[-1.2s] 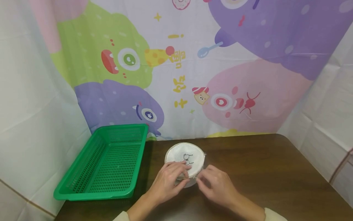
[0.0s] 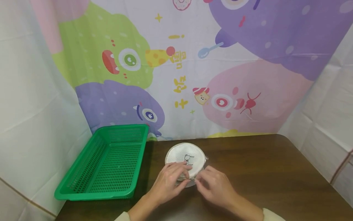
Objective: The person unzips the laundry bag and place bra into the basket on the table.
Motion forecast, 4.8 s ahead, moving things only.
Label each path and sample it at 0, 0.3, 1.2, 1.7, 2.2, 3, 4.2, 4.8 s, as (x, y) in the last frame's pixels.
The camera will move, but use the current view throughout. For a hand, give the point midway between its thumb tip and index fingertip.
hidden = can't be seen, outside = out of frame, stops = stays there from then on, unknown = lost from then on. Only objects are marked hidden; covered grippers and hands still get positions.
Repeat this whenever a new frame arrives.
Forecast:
right hand: (195, 178) (195, 178) (194, 179) (196, 178) (195, 177) (195, 178) (196, 178) (201, 170)

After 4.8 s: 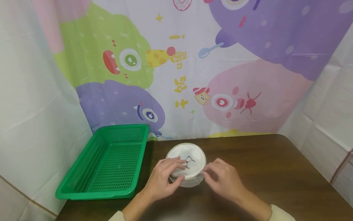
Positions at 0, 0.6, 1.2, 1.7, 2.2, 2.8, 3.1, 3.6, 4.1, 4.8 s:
round white mesh laundry bag: (186, 165) (186, 165) (186, 165) (191, 166) (193, 168) (193, 170) stops
left hand: (182, 170) (175, 160) (172, 157) (175, 160) (176, 163) (173, 163) (175, 155) (178, 160) (177, 165) (180, 158)
right hand: (201, 170) (202, 165) (198, 163) (199, 164) (200, 162) (200, 161) (198, 165) (197, 167) (197, 164) (197, 170)

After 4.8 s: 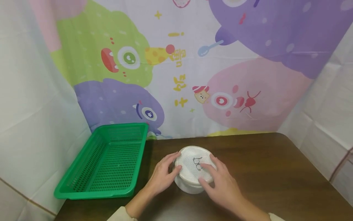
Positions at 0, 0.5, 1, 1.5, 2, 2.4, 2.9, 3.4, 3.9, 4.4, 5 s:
left hand: (179, 157) (179, 160) (178, 162) (178, 156) (179, 161) (177, 167) (177, 155) (179, 159) (177, 164) stops

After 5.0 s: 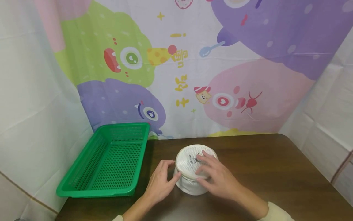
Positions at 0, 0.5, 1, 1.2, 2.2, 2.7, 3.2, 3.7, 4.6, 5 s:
left hand: (176, 164) (179, 171) (180, 172) (179, 172) (180, 172) (179, 172) stops
right hand: (195, 173) (197, 175) (197, 175) (196, 176) (196, 176) (196, 160) (204, 136) (203, 125) (200, 123) (200, 125)

